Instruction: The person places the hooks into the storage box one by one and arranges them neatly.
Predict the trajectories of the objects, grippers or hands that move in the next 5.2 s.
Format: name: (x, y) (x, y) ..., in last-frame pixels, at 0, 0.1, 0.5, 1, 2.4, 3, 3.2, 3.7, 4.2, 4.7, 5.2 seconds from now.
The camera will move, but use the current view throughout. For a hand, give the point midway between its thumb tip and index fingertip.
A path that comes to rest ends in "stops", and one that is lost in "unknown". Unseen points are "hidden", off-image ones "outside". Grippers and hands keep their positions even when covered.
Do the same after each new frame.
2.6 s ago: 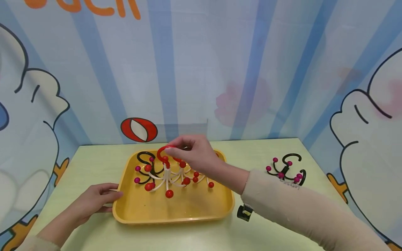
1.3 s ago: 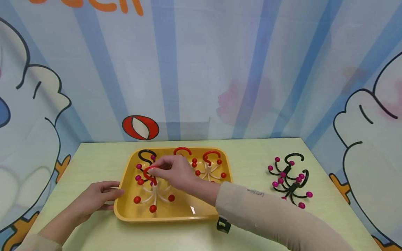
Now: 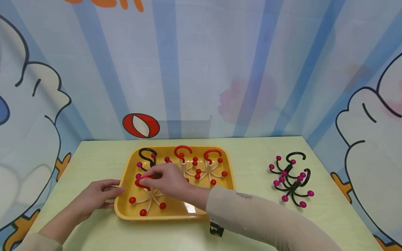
right hand: (146, 177) (145, 177) (147, 175) (165, 169) (246, 140) (267, 141) (273, 142) (283, 145) (287, 151) stops

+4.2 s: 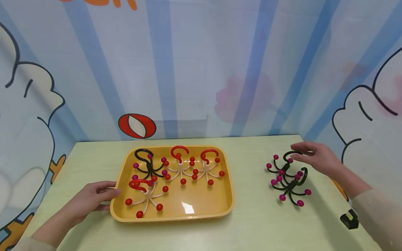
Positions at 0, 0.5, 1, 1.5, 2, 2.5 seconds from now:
black multi-prong hook with magenta balls: (285, 167) (285, 167) (285, 166) (282, 159) (274, 151) hidden
right hand: (284, 150) (285, 152) (285, 150) (282, 142) (275, 134) unknown

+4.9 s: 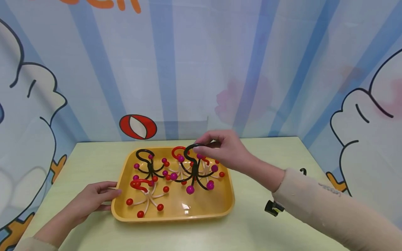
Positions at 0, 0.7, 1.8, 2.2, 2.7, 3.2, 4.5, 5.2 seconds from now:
black multi-prong hook with magenta balls: (195, 170) (185, 184) (181, 193) (179, 192) (177, 193) stops
right hand: (195, 148) (183, 164) (178, 174) (176, 174) (174, 176) (174, 178) (191, 174) (213, 167)

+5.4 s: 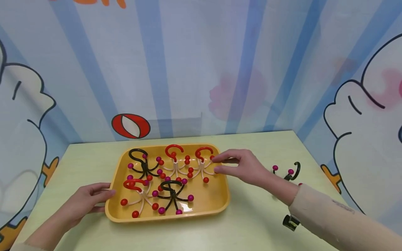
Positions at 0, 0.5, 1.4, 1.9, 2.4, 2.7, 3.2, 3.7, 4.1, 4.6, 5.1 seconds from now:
black multi-prong hook with magenta balls: (287, 177) (287, 177) (287, 177) (287, 177) (287, 177) (285, 179) (284, 179) (284, 180) (280, 173) (263, 166) (241, 165)
right hand: (212, 163) (229, 159) (260, 151) (273, 153) (281, 158) (286, 161) (287, 164) (287, 164) (282, 159) (269, 150) (250, 146)

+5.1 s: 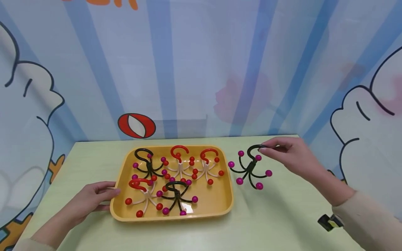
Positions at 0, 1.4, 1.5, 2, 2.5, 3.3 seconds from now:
black multi-prong hook with magenta balls: (251, 167) (210, 180) (209, 183) (208, 187) (208, 190) (208, 191)
right hand: (256, 149) (212, 163) (211, 165) (208, 171) (209, 173) (207, 178)

